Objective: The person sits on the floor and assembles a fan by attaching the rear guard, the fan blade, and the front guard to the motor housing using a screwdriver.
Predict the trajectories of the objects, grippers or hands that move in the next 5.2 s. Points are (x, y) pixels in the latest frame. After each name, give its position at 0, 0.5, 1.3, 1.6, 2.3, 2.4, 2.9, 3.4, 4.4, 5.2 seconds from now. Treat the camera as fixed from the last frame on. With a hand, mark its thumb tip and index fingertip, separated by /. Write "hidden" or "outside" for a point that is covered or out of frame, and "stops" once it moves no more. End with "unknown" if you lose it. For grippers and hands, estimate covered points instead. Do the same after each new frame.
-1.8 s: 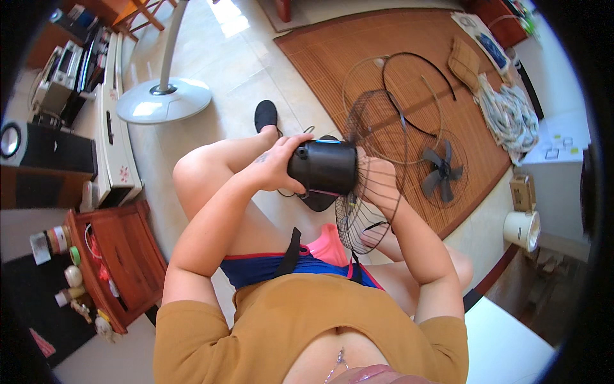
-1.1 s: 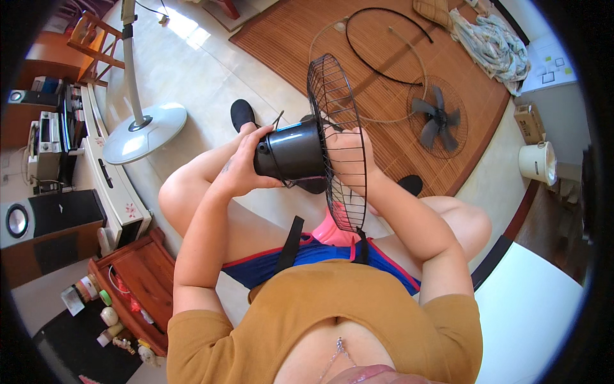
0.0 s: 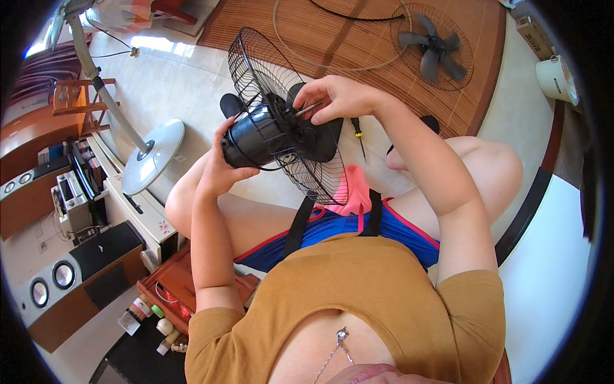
black fan motor body with base: (261, 137) (257, 137) (256, 140) (260, 136) (224, 176) (224, 176) (224, 176) (258, 136) (258, 153) (261, 151)
black wire rear guard: (283, 119) (281, 121) (281, 115) (286, 115) (259, 142) (259, 142) (259, 142) (266, 109) (261, 141) (261, 138)
black guard locking collar: (285, 121) (283, 120) (278, 115) (282, 115) hidden hidden hidden (279, 122) (272, 133) (270, 131)
left hand: (258, 174)/(234, 119) (257, 174)/(229, 119) (260, 175)/(231, 124) (259, 172)/(227, 122) outside/(489, 381) outside/(484, 377) (431, 364)/(474, 356) (268, 170)/(227, 126) (267, 185)/(212, 138) (274, 177)/(228, 157)
right hand: (315, 121)/(295, 107) (298, 127)/(285, 106) (299, 119)/(293, 114) (312, 130)/(289, 108) (400, 74)/(397, 59) (406, 71)/(403, 56) (385, 119)/(367, 89) (331, 179)/(309, 140) (327, 115)/(327, 115) (329, 109)/(328, 107)

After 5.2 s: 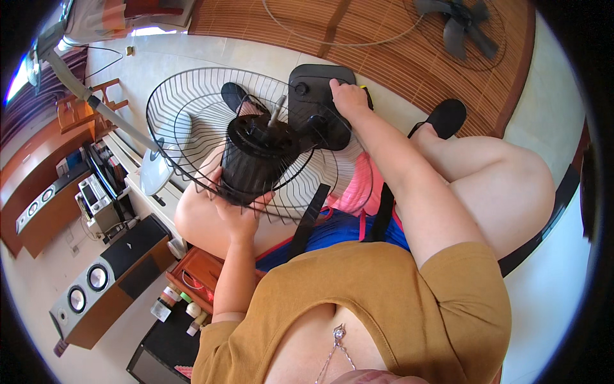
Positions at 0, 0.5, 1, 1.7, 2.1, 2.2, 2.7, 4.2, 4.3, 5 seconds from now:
black wire rear guard: (257, 142) (255, 144) (255, 145) (255, 145) (258, 146) (256, 147) (258, 149) (269, 134) (267, 134) (264, 139)
grey five-blade fan propeller: (460, 17) (460, 17) (460, 17) (460, 17) (460, 17) (456, 21) (450, 35) (271, 94) (270, 107) (255, 154)
wire front guard with black centre disc: (459, 24) (459, 24) (459, 24) (459, 24) (459, 24) (451, 24) (441, 38) stops
left hand: (271, 189)/(224, 169) (266, 187)/(224, 164) (273, 190)/(221, 175) (244, 203)/(204, 149) (170, 132)/(160, 110) (170, 119)/(164, 101) (171, 107)/(173, 93) (174, 127)/(190, 89) (177, 132)/(190, 89) (192, 142)/(192, 88)
right hand: (338, 90)/(338, 87) (330, 127)/(306, 108) (314, 150)/(297, 127) (344, 101)/(338, 94) (426, 57)/(435, 50) (410, 66)/(421, 65) (429, 52)/(440, 59) (382, 94)/(380, 85) (377, 103)/(375, 94) (355, 134)/(351, 120)

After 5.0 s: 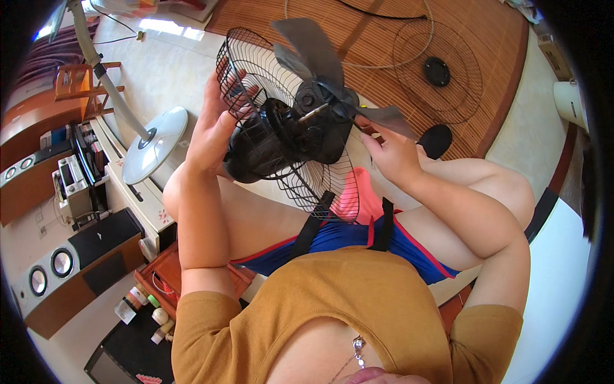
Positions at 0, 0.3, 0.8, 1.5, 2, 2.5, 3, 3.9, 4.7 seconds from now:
black wire rear guard: (285, 127) (284, 126) (279, 125) (283, 126) (273, 127) (267, 129) (267, 129) (274, 128) (281, 127)
grey five-blade fan propeller: (336, 99) (334, 104) (323, 101) (304, 112) (323, 106) (323, 109) (316, 112) (308, 106) (310, 108)
wire front guard with black centre disc: (436, 71) (436, 71) (436, 71) (436, 71) (436, 71) (436, 71) (436, 71) (439, 71) (455, 27)
black guard locking collar: (284, 128) (285, 129) (280, 126) (284, 127) (278, 123) (272, 123) (269, 119) hidden hidden
left hand: (232, 103)/(227, 63) (232, 105)/(229, 64) (229, 138)/(222, 76) (259, 176)/(254, 106) (260, 178)/(254, 106) (258, 180)/(254, 104) (256, 179)/(248, 109) (260, 179)/(249, 110) (200, 104)/(195, 77)
right hand: (365, 138)/(362, 125) (360, 149)/(357, 135) (355, 147)/(357, 128) (332, 123)/(316, 97) (320, 129)/(314, 97) (344, 127)/(326, 90) (336, 122)/(321, 93) (405, 87)/(407, 76) (449, 42)/(447, 37)

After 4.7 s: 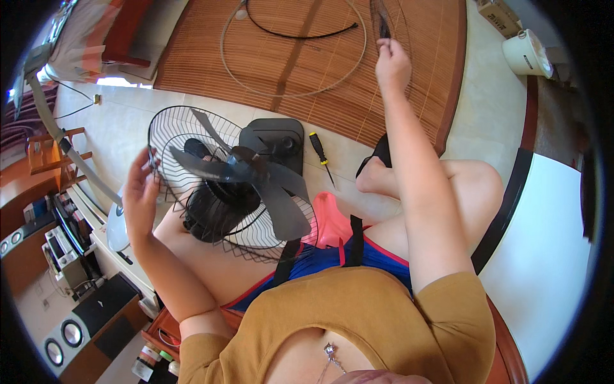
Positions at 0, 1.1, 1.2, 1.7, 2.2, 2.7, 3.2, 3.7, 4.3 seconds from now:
black fan motor body with base: (221, 205) (222, 205) (222, 205) (222, 205) (199, 198) (198, 187) (201, 188) stops
black wire rear guard: (231, 183) (233, 179) (233, 179) (233, 179) (200, 189) (192, 179) (198, 184) (207, 178) (207, 177)
grey five-blade fan propeller: (247, 167) (250, 166) (250, 166) (250, 166) (210, 157) (193, 157) (200, 152) (214, 147) (217, 144)
wire front guard with black centre disc: (387, 27) (405, 21) (416, 3) (410, 69) (413, 75) stops
small white blade cap nut: (241, 14) (241, 14) (241, 14) (241, 14) (241, 14) (241, 14) (241, 14) (241, 14) (297, 53)
black plastic rim ring: (300, 12) (300, 12) (300, 12) (300, 12) outside outside (339, 12) (334, 12) (334, 12)
light grey plastic rim ring: (294, 38) (294, 38) (294, 38) (294, 38) (294, 38) (294, 38) (293, 21) (322, 26) (322, 26)
left hand: (157, 177)/(147, 151) (222, 2)/outside (174, 26)/outside (171, 215)/(165, 146) (122, 201)/(118, 158) (105, 172)/(104, 167) (105, 177)/(108, 163) (124, 188)/(120, 149) (126, 188)/(125, 142)
right hand: (381, 46)/(378, 42) (484, 23)/(478, 12) (477, 30)/(470, 25) (422, 101)/(422, 105) (287, 33)/(286, 30) (242, 24)/(232, 18) (296, 41)/(290, 34) (306, 56)/(303, 52) (301, 57)/(300, 51)

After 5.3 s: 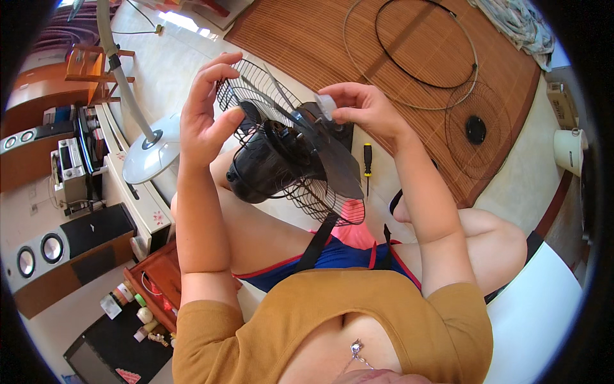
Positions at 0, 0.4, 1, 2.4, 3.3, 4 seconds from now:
black fan motor body with base: (269, 163) (259, 168) (258, 171) (257, 171) (268, 169) (260, 180)
black wire rear guard: (290, 142) (288, 151) (291, 152) (303, 149) (298, 151) (305, 154)
small white blade cap nut: (325, 105) (315, 123) (316, 130) (319, 129) (332, 129) hidden
left hand: (241, 109)/(235, 72) (250, 107)/(243, 71) (258, 107)/(252, 73) (272, 102)/(265, 68) (262, 104)/(258, 70) (289, 106)/(274, 69)
right hand: (333, 117)/(319, 96) (337, 125)/(321, 107) (329, 108)/(345, 134) (348, 94)/(343, 112) (343, 126)/(327, 108) (346, 101)/(350, 126)

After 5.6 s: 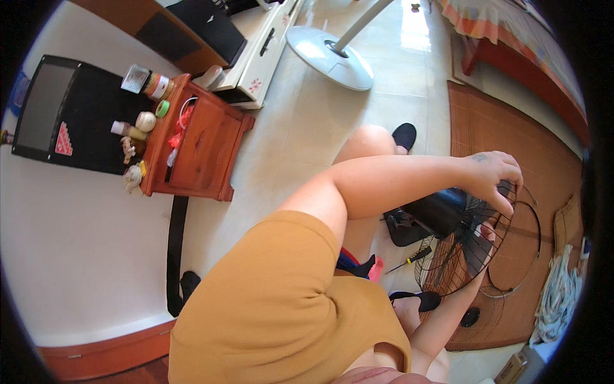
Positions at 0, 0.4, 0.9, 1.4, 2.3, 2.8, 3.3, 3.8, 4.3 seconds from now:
black fan motor body with base: (436, 211) (433, 213) (446, 204) (459, 221) stops
left hand: (506, 217)/(515, 192) (504, 218)/(513, 191) (495, 198)/(510, 180) (494, 194)/(506, 177) (495, 199)/(509, 182) (495, 196)/(510, 182) (494, 196)/(509, 182) (495, 194)/(511, 181) (493, 191)/(509, 177)
right hand: (479, 233)/(479, 225) (486, 236)/(480, 226) (476, 233)/(479, 221) (469, 235)/(475, 219) (466, 236)/(473, 221) stops

